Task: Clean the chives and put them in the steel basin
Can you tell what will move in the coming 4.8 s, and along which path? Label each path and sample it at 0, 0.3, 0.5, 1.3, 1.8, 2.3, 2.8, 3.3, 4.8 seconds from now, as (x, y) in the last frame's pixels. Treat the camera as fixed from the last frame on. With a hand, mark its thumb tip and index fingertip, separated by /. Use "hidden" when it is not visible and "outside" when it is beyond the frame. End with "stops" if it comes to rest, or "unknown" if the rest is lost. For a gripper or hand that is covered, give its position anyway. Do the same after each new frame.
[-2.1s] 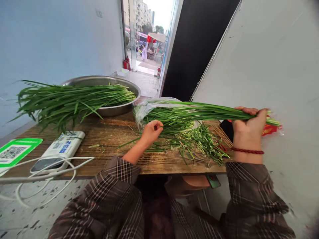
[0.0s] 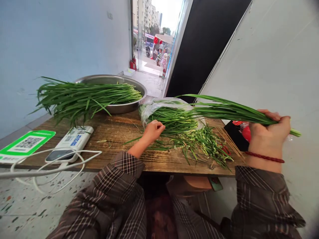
large bunch of green chives: hidden (238, 112) (225, 117) (197, 114) (110, 79) (101, 94) hidden hidden hidden
left hand: (164, 127)/(162, 130) (163, 127)/(164, 121) (156, 111)/(158, 109) (204, 122)/(205, 121) (127, 79)/(126, 75) (130, 97)/(127, 86) (172, 119)/(173, 118) (173, 122)/(172, 120) (178, 119)/(178, 114)

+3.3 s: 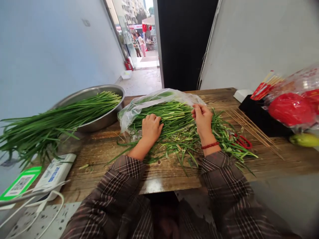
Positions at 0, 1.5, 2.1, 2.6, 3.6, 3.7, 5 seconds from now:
small bunch of green chives: hidden (158, 124) (158, 129) (157, 130) (158, 129) (158, 130) (160, 132)
left hand: (162, 124)/(161, 121) (158, 124)/(156, 116) (164, 127)/(165, 131) (164, 127)/(166, 129) (164, 127)/(165, 130) (164, 128)/(166, 130) (165, 128)/(166, 135)
right hand: (196, 105)/(193, 107) (177, 118)/(177, 118) (172, 124)/(173, 111) (180, 127)/(179, 128) (178, 128)/(177, 128) (177, 125)/(176, 123) (175, 121)/(175, 122)

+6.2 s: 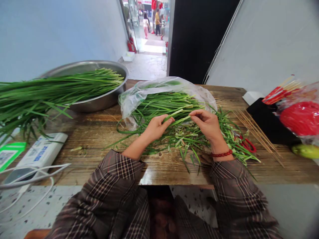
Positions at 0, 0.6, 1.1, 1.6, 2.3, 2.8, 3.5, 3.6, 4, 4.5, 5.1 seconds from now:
small bunch of green chives: (163, 123) (164, 125) (162, 121) (165, 125) (163, 123) (164, 124) (157, 118) (156, 117) (154, 116) (157, 118) (162, 123)
left hand: (173, 120)/(174, 123) (175, 122)/(172, 127) (172, 119)/(167, 126) (176, 125)/(174, 128) (172, 121)/(165, 127) (175, 122)/(171, 128) (166, 113)/(165, 119) (167, 114)/(166, 119) (164, 113)/(165, 116) (168, 114)/(171, 115) (173, 121)/(167, 126)
right hand: (191, 117)/(190, 116) (184, 124)/(182, 109) (197, 114)/(193, 115) (181, 122)/(183, 125) (194, 116)/(198, 122) (181, 122)/(180, 123) (184, 124)/(180, 124) (189, 117)/(185, 115) (189, 108)/(188, 106) (189, 110)/(187, 114) (185, 111)/(183, 115)

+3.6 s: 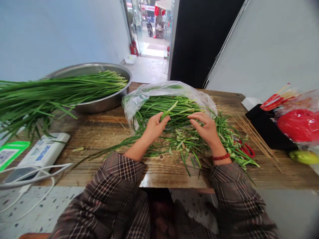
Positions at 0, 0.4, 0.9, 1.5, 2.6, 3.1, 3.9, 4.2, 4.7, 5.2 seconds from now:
small bunch of green chives: (159, 120) (157, 119) (160, 121) (164, 126) (163, 124) (165, 126) (159, 121) (157, 120) (163, 124) (163, 125)
left hand: (170, 117)/(169, 122) (167, 116)/(167, 119) (171, 117)/(173, 118) (175, 124)/(170, 129) (173, 122)/(168, 127) (176, 126)/(175, 128) unknown
right hand: (191, 121)/(187, 119) (191, 112)/(190, 110) (192, 114)/(189, 118) (188, 115)/(186, 118) (203, 109)/(199, 116) (185, 120)/(183, 121) (191, 116)/(189, 116) (190, 119)/(188, 117) (182, 121)/(182, 111) (184, 122)/(183, 122)

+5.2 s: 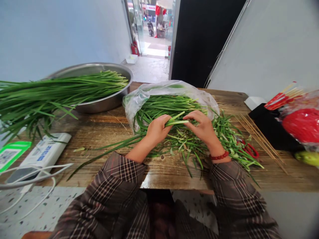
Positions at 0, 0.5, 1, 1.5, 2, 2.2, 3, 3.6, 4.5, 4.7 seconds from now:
small bunch of green chives: (164, 125) (158, 120) (157, 119) (158, 119) (161, 122) (160, 122) (156, 118) (161, 124) stops
left hand: (172, 124)/(172, 125) (167, 116)/(168, 115) (167, 114)/(167, 117) (168, 115)/(168, 118) (171, 121)/(168, 125) (170, 119)/(167, 124) (165, 113)/(165, 116) (173, 121)/(172, 125) (170, 120)/(166, 124) (170, 120)/(167, 124)
right hand: (185, 122)/(184, 121) (181, 123)/(182, 129) (181, 124)/(180, 127) (173, 130)/(173, 131) (196, 112)/(192, 118) (188, 117)/(187, 119) (192, 112)/(191, 112) (187, 117)/(185, 118) (197, 113)/(193, 115) (182, 123)/(181, 120)

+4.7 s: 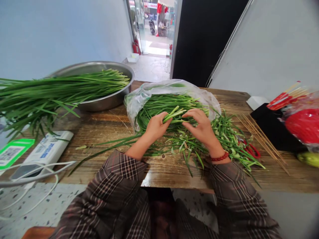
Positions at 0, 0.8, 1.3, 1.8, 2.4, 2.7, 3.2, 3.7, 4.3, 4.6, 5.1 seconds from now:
small bunch of green chives: (161, 121) (163, 122) (164, 124) (164, 124) (164, 122) (164, 123) (163, 123) (158, 116) (146, 116) (161, 121) (160, 118)
left hand: (171, 119)/(168, 123) (174, 121)/(170, 124) (175, 122)/(172, 125) (175, 123)/(172, 124) (174, 121)/(172, 122) (174, 121)/(172, 122) (174, 121)/(175, 121) (168, 114)/(166, 117) (157, 110)/(157, 106) (168, 120)/(173, 117) (173, 113)/(173, 116)
right hand: (184, 123)/(183, 120) (196, 112)/(192, 115) (192, 113)/(190, 116) (182, 123)/(182, 120) (191, 115)/(191, 121) (187, 118)/(188, 120) (190, 117)/(192, 118) (185, 120)/(184, 123) (203, 113)/(200, 113) (203, 120)/(201, 118) (196, 117)/(195, 118)

